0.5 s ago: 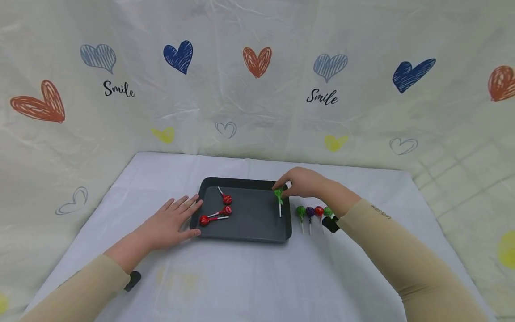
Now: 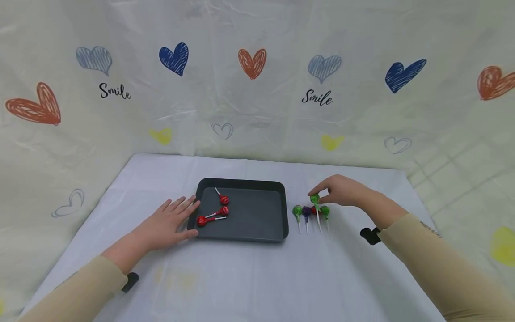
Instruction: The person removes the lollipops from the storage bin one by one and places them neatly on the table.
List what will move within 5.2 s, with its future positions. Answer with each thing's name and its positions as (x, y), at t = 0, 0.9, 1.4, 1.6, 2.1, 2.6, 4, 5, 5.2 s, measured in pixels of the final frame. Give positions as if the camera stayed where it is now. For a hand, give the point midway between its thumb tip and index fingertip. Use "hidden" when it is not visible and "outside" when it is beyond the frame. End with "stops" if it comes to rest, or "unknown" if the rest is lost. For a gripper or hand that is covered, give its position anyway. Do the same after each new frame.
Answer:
green lollipop: (315, 202) (339, 213) (334, 213) (333, 213) (335, 213) (335, 213) hidden hidden hidden
red lollipop: (223, 199) (223, 199) (223, 199) (223, 199) (223, 199) (223, 199) (223, 198) (238, 201) (245, 206)
right hand: (322, 201) (344, 211) (339, 211) (339, 210) (335, 204) (314, 199) (235, 200) (245, 206) (253, 209)

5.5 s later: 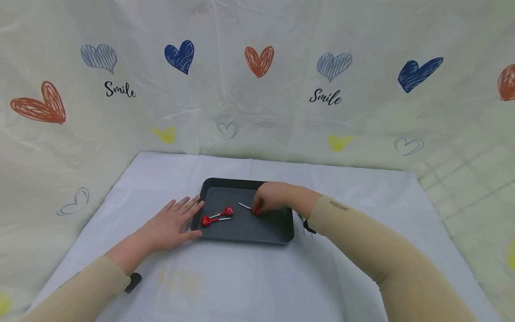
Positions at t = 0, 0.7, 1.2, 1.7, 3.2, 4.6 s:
red lollipop: (254, 210) (255, 209) (257, 211) (261, 214) (262, 212) (337, 206)
right hand: (263, 214) (265, 212) (264, 212) (266, 212) (266, 211) (343, 205)

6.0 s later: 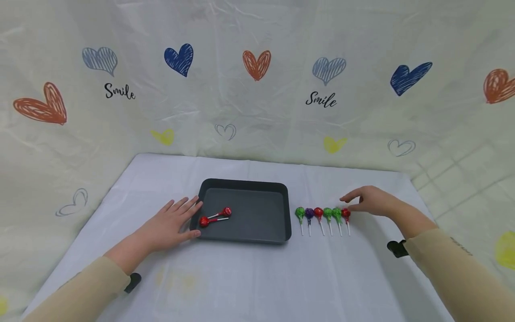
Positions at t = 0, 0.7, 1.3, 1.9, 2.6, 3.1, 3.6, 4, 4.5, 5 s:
red lollipop: (225, 212) (225, 212) (225, 212) (225, 212) (225, 211) (229, 204) (243, 199) (268, 198) (316, 203) (359, 214)
right hand: (350, 206) (318, 198) (269, 203) (241, 210) (232, 213) (236, 207) (251, 200) (275, 197) (322, 203) (364, 214)

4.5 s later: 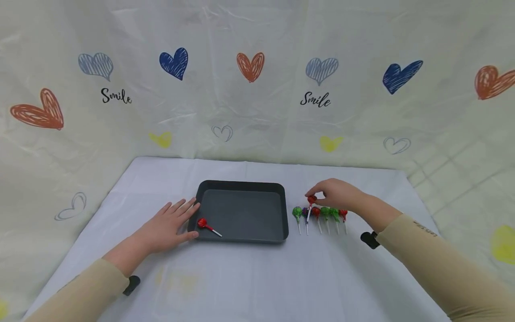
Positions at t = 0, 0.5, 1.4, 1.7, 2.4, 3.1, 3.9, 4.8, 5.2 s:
red lollipop: (311, 202) (354, 212) stops
right hand: (317, 202) (359, 212) (357, 211) (358, 205) (332, 199) (273, 201) (220, 217) (209, 227) (211, 229)

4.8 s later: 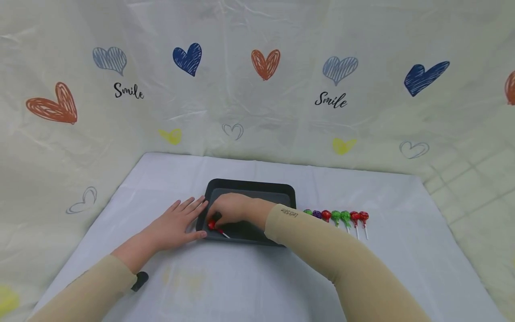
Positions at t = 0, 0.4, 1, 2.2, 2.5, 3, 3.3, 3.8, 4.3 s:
red lollipop: (214, 226) (216, 229) (225, 225) (285, 200) (317, 201) (369, 213) (378, 219) stops
right hand: (218, 227) (220, 229) (227, 226) (289, 199) (322, 201) (375, 213) (383, 217) stops

